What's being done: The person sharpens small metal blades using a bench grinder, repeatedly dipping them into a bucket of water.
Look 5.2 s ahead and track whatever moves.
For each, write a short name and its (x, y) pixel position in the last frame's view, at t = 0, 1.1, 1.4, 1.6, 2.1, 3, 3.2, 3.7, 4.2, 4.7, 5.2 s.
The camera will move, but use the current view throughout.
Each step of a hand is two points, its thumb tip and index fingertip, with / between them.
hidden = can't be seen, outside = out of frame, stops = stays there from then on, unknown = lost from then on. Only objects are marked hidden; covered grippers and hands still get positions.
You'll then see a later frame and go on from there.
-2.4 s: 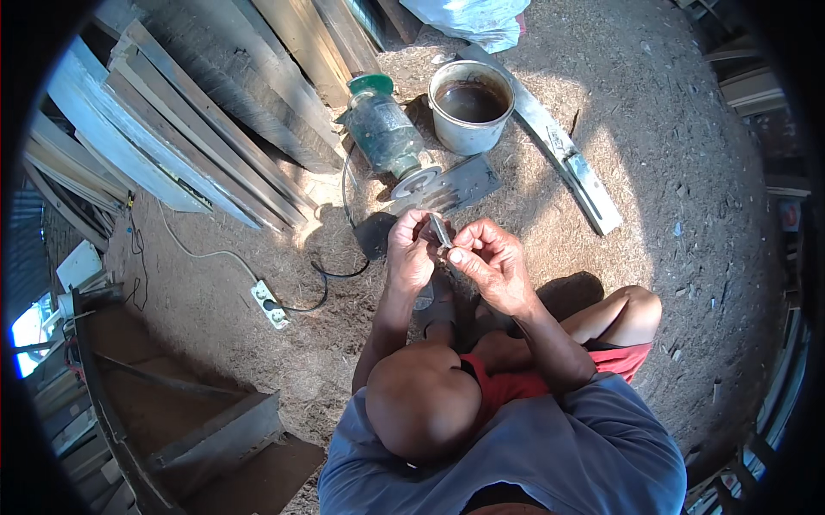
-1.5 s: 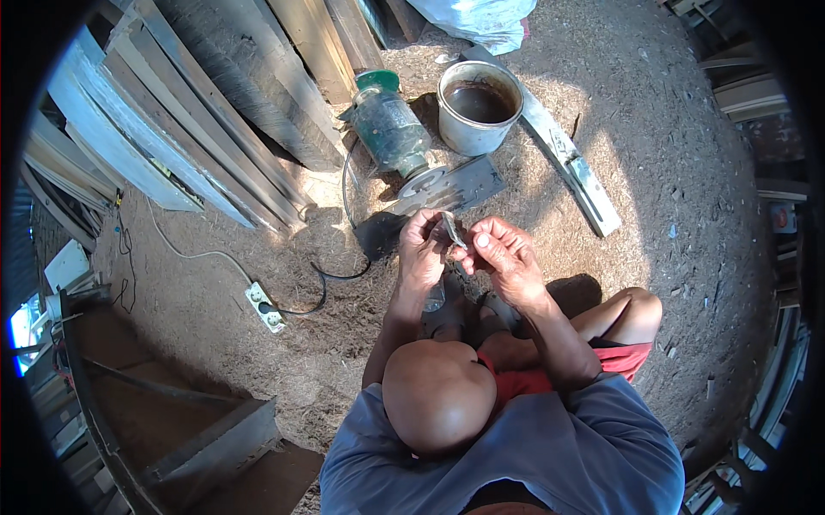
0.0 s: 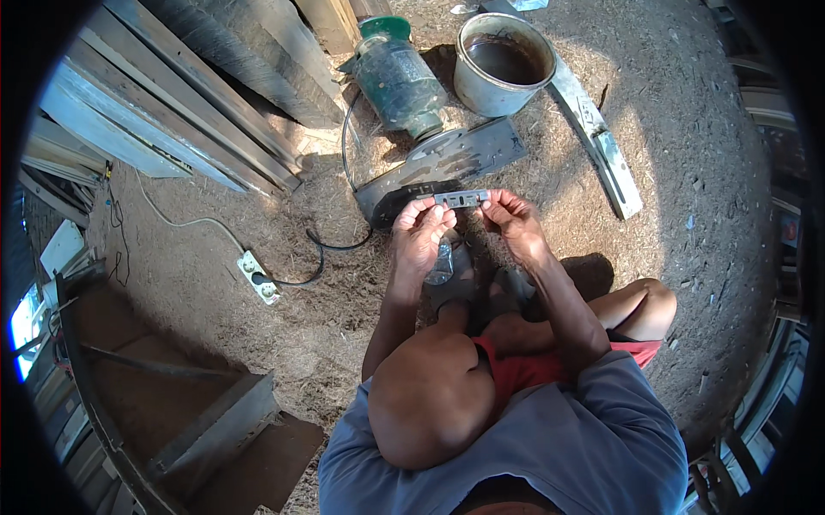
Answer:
small slotted metal blade: (460, 198) (444, 156) stops
left hand: (436, 209)/(433, 201) (429, 168)/(426, 167) (429, 165)/(424, 164) stops
right hand: (488, 199)/(482, 203) (458, 154)/(463, 148) (457, 152)/(460, 149) stops

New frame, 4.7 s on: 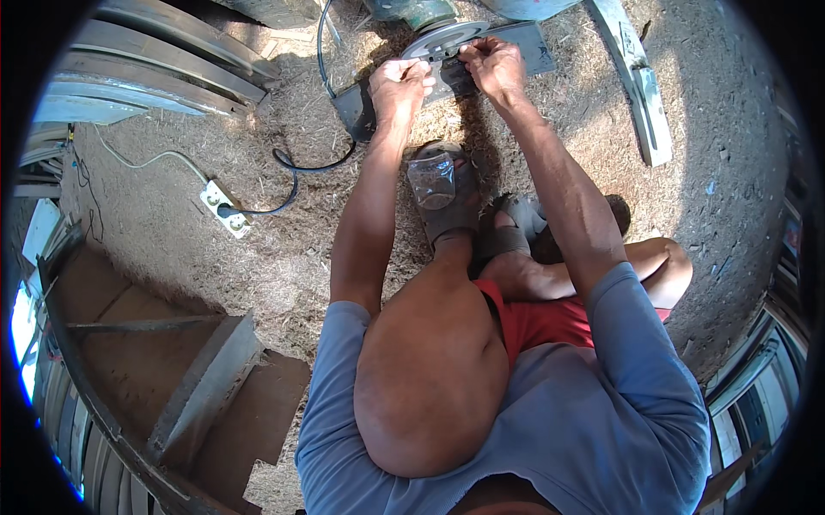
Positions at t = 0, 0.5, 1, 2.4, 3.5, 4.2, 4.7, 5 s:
small slotted metal blade: (443, 53) (444, 52) (437, 55) (424, 61) (418, 65) (403, 116) (424, 136) (444, 109)
left hand: (425, 62)/(424, 64) (425, 63)/(423, 62) (421, 66)/(416, 63) (406, 73)/(404, 71) (400, 76)/(397, 75) (384, 108)/(382, 93) (400, 122)/(413, 97) (433, 143)/(429, 98)
right hand: (460, 50)/(465, 50) (462, 51)/(467, 50) (467, 57)/(467, 50) (443, 59)/(451, 56) (434, 61)/(445, 59) (429, 140)/(429, 129) (432, 162)/(436, 148) (444, 138)/(449, 133)

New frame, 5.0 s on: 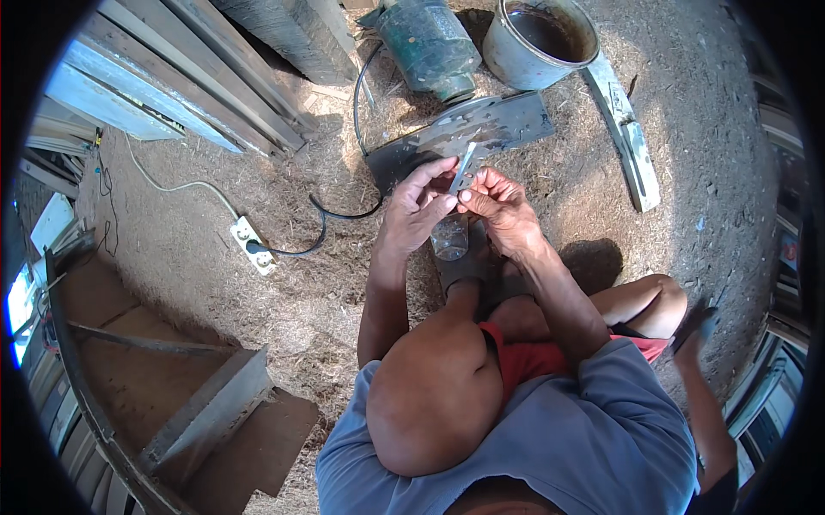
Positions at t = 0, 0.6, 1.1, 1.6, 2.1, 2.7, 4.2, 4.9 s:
small slotted metal blade: (464, 170) (490, 176) (605, 190) (624, 195) (610, 186) (599, 177) (550, 213) (541, 218)
left hand: (455, 199)/(452, 161) (488, 219)/(483, 143) (568, 194)/(563, 183) (588, 215)/(585, 196) (626, 237)/(610, 162) (615, 206)/(603, 169) (550, 223)/(566, 205) (532, 204)/(551, 205)
right hand: (464, 195)/(468, 191) (494, 198)/(493, 194) (585, 203)/(583, 192) (630, 208)/(620, 205) (622, 193)/(612, 201) (616, 182)/(602, 179) (564, 222)/(551, 221) (557, 226)/(544, 227)

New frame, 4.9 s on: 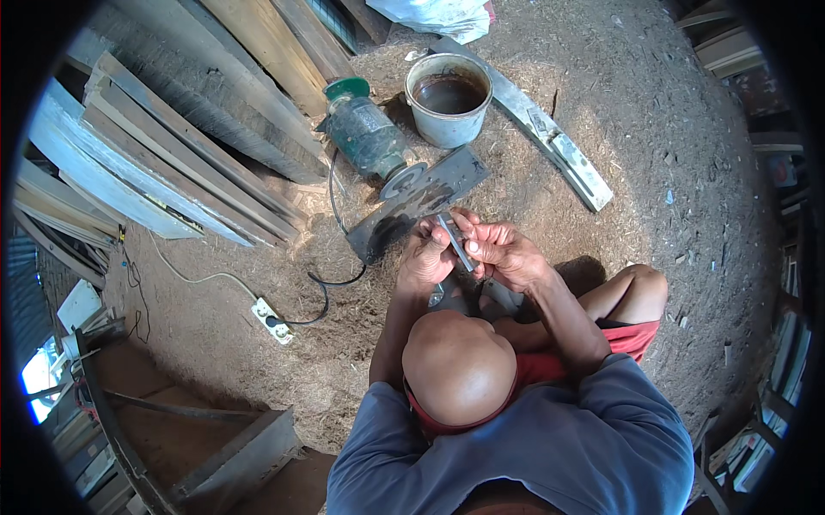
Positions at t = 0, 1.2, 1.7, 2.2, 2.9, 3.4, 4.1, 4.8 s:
small slotted metal blade: (455, 242) (455, 222) (430, 209) (416, 193) (412, 194) stops
left hand: (437, 233)/(465, 230) (429, 225)/(427, 216) (419, 224)/(416, 224) (403, 208)/(401, 209) (401, 207)/(398, 206) stops
right hand: (469, 244)/(463, 249) (479, 213)/(472, 221) (446, 205)/(445, 206) (428, 188)/(432, 183) (424, 185)/(426, 187) stops

